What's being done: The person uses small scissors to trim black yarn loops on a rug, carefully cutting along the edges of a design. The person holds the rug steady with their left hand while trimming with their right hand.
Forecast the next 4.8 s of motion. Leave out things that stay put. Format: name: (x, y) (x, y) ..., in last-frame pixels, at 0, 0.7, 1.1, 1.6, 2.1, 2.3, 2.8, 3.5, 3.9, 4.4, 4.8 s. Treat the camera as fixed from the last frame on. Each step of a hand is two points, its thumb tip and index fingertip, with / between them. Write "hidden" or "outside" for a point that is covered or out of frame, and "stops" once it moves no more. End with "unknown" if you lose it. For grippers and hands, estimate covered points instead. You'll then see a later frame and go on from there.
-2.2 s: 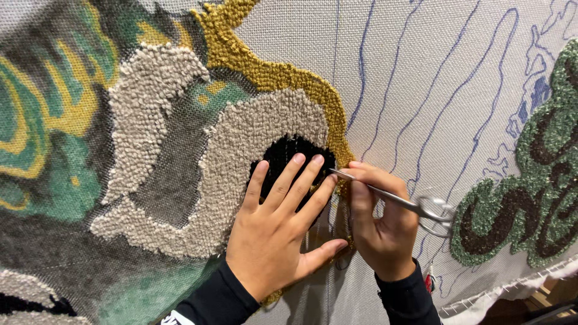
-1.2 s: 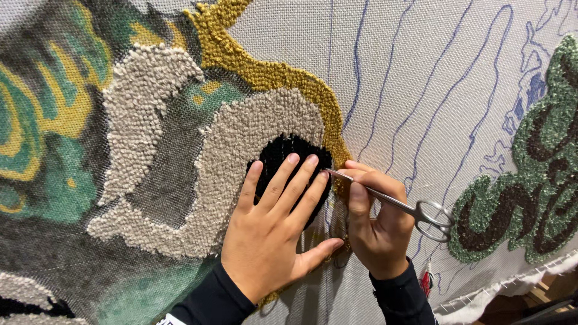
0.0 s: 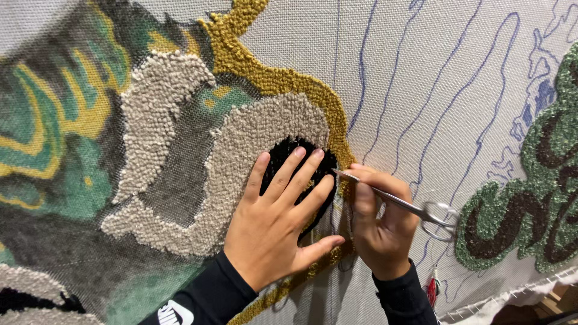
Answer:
small silver scissors: (399, 202) (389, 193) (395, 191) (401, 192) (397, 190) (384, 188) (387, 190) (393, 186) (408, 193) (397, 191) (388, 186)
left hand: (342, 241)/(327, 174) (344, 237)/(328, 163) (344, 238)/(326, 165) (345, 240)/(325, 165) (343, 239)/(322, 164) (343, 240)/(323, 165) (343, 240)/(326, 167) (340, 242)/(326, 166) (341, 251)/(336, 171) (341, 251)/(329, 175) (339, 242)/(319, 163)
right hand: (360, 186)/(361, 175) (349, 180)/(354, 168) (354, 177)/(359, 164) (360, 178)/(364, 167) (356, 177)/(359, 166) (344, 174)/(348, 165) (349, 180)/(352, 172) (351, 174)/(357, 162) (366, 178)/(373, 169) (354, 175)/(358, 165) (345, 173)/(347, 166)

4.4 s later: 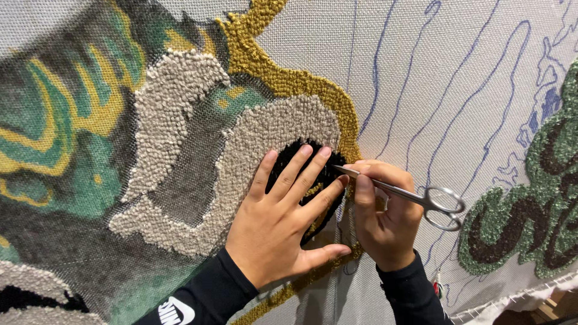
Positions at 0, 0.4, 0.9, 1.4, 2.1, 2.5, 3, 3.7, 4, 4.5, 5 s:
small silver scissors: (404, 194) (395, 189) (397, 191) (406, 194) (408, 198) (410, 201) (408, 214) (393, 209) (406, 210) (396, 206) (402, 208)
left hand: (349, 252)/(338, 177) (346, 243)/(327, 165) (348, 248)/(333, 169) (346, 247)/(333, 171) (346, 251)/(336, 175) (341, 255)/(331, 188) (341, 262)/(332, 193) (339, 252)/(329, 184) stops
right hand: (362, 177)/(367, 168) (353, 176)/(355, 169) (356, 173)/(358, 166) (367, 179)/(369, 169) (367, 180)/(370, 174) (369, 182)/(374, 174) (367, 197)/(373, 191) (353, 191)/(354, 183) (369, 193)/(373, 185) (356, 189)/(358, 182) (364, 191)/(364, 182)

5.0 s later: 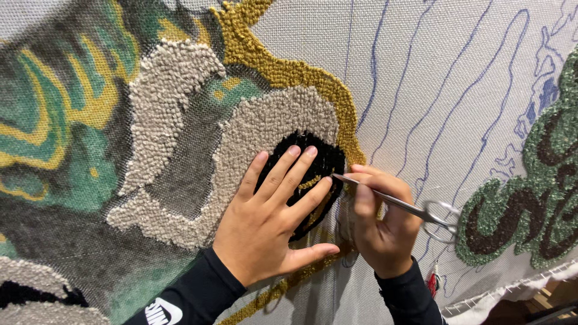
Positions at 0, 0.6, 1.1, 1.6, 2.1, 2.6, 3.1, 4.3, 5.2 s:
small silver scissors: (401, 204) (388, 200) (391, 202) (394, 198) (380, 198) (386, 196) (385, 195) (393, 200) (395, 195)
right hand: (362, 186)/(362, 177) (346, 182)/(348, 176) (352, 185)/(352, 179) (352, 182)/(353, 174) (341, 181)/(341, 176) (347, 180)/(347, 173) (344, 179)/(344, 174) (354, 182)/(355, 173) (355, 181)/(357, 173)

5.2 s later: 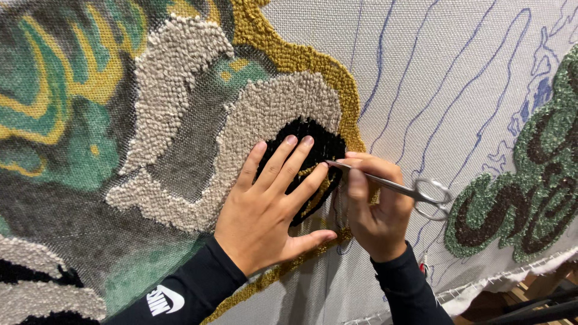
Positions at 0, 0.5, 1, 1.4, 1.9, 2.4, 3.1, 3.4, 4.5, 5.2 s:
small silver scissors: (394, 186) (448, 169) (439, 170) (442, 167) (429, 169) (372, 198) (344, 194) (362, 188) (359, 188) (356, 187)
left hand: (336, 237)/(322, 162) (345, 223)/(323, 153) (332, 205)/(283, 148) (327, 202)/(271, 151) (330, 211)/(310, 164) (320, 215)/(304, 171) (311, 211)/(290, 169) (307, 205)/(285, 168) stops
right hand: (355, 171)/(358, 163) (420, 159)/(409, 154) (419, 166)/(423, 152) (417, 166)/(411, 152) (404, 168)/(399, 154) (335, 187)/(336, 173) (313, 178)/(309, 169) (324, 178)/(320, 165) (323, 175)/(318, 164) (321, 173)/(315, 164)

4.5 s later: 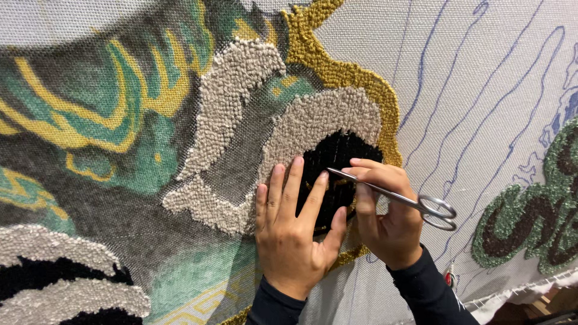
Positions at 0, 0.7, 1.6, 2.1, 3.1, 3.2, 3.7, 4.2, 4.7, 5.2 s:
small silver scissors: (397, 196) (395, 194) (393, 193) (385, 206) (384, 203) (382, 202) (384, 199) (389, 203) (389, 196) (380, 192)
left hand: (341, 210)/(324, 176) (340, 212)/(321, 175) (339, 214)/(325, 178) (335, 216)/(324, 183) (322, 211)/(311, 178) (323, 210)/(312, 177) (321, 209)/(311, 177) (323, 213)/(310, 177) (327, 214)/(306, 171) (335, 223)/(312, 169)
right hand: (361, 182)/(359, 172) (359, 181)/(357, 172) (356, 178)/(355, 169) (348, 190)/(350, 182) (347, 189)/(347, 182) (345, 187)/(345, 178) (346, 188)/(346, 179) (351, 185)/(351, 176) (352, 181)/(356, 173) (341, 176)/(343, 166)

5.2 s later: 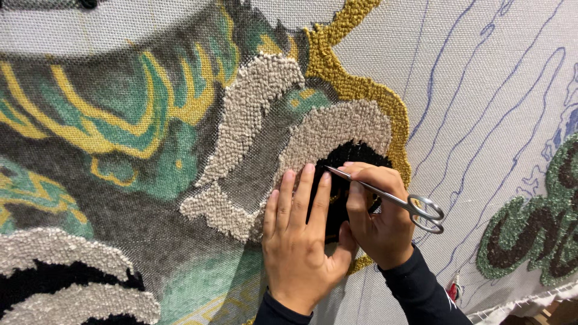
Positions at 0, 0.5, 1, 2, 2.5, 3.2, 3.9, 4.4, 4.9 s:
small silver scissors: (390, 197) (396, 198) (400, 194) (465, 212) (468, 207) (420, 221) (416, 221) (413, 218) (410, 218)
left hand: (346, 227)/(324, 175) (346, 225)/(322, 172) (343, 226)/(321, 173) (351, 220)/(311, 176) (355, 245)/(333, 198) (364, 255)/(350, 205) (365, 244)/(352, 200) stops
right hand: (353, 182)/(356, 172) (360, 184)/(364, 174) (363, 181)/(364, 170) (434, 202)/(432, 198) (437, 198)/(434, 193) (386, 212)/(389, 201) (381, 210)/(386, 200) (380, 207)/(383, 197) (377, 208)/(380, 198)

